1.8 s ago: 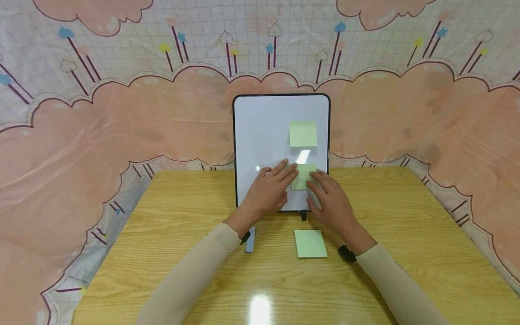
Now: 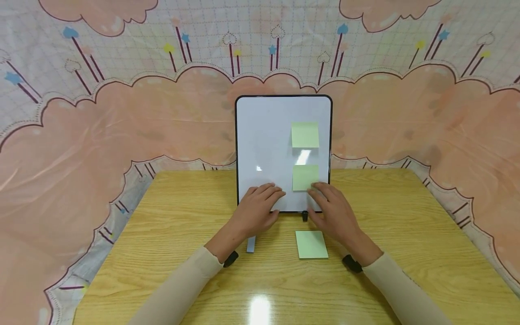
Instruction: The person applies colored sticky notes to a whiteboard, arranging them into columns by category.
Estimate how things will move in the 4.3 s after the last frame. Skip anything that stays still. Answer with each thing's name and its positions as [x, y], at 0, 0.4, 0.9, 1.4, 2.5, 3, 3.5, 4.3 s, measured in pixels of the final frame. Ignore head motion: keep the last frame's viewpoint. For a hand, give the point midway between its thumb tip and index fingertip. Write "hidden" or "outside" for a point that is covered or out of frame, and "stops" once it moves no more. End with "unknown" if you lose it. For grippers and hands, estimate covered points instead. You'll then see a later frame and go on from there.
left hand: [276, 201] [271, 208] [263, 214] [254, 217] [246, 236] stops
right hand: [303, 200] [299, 205] [291, 208] [282, 211] [262, 223] [256, 229] [249, 237] [245, 244]

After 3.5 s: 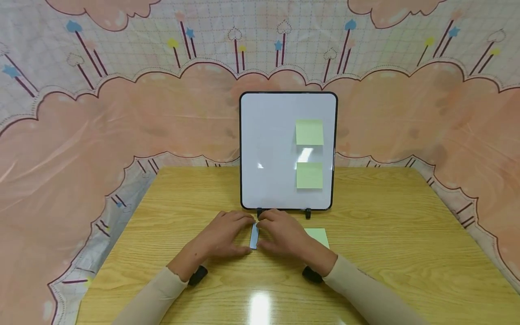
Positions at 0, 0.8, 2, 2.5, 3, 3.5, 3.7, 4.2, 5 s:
left hand: [248, 235] [248, 234] [249, 237] [248, 235] [248, 230] [244, 232] [245, 239] [248, 246] [248, 244]

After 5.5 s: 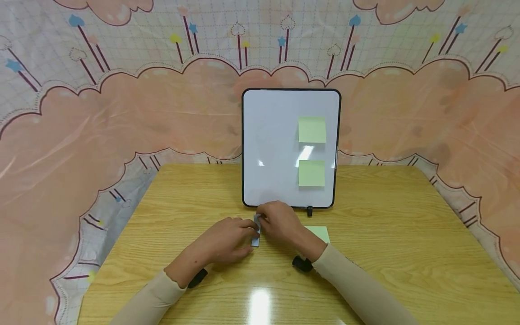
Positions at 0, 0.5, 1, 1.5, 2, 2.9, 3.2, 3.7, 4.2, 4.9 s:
narrow light blue sticky note: [258, 222] [258, 220] [257, 208] [261, 198] [264, 186] [267, 166] [269, 160] [272, 149] [273, 139] [273, 129]
right hand: [251, 219] [252, 215] [254, 210] [258, 201] [262, 189] [264, 166] [266, 160] [270, 148] [270, 137] [272, 127]

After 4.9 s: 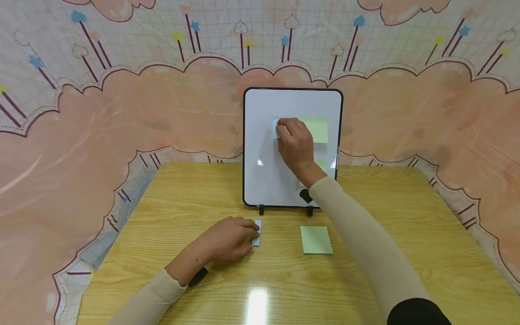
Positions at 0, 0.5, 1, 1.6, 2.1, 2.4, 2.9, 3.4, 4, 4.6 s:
right hand: [274, 128] [275, 124] [273, 124] [272, 125] [273, 126] [273, 125] [273, 125] [273, 131] [272, 139] [272, 141]

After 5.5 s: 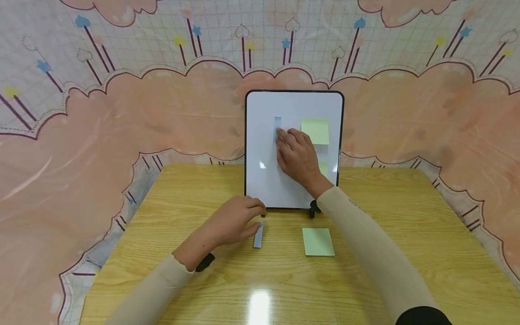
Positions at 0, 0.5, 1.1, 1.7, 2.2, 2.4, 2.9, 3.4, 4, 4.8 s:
left hand: [258, 220] [261, 194] [263, 164] [268, 149] [270, 140] [272, 138] [275, 136] [275, 135] [271, 136] [269, 142]

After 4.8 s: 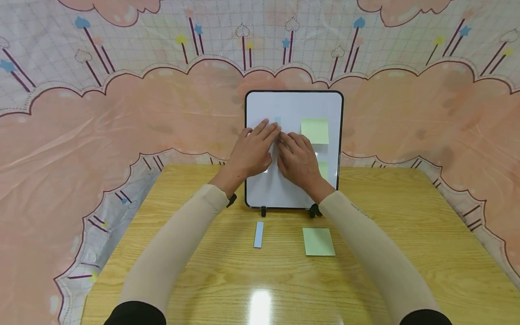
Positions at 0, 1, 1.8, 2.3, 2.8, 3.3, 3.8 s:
left hand: [269, 141] [265, 151] [256, 173] [254, 189] [252, 200] [250, 207] [253, 221]
right hand: [273, 146] [272, 158] [268, 175] [266, 187] [264, 195] [260, 204] [260, 212]

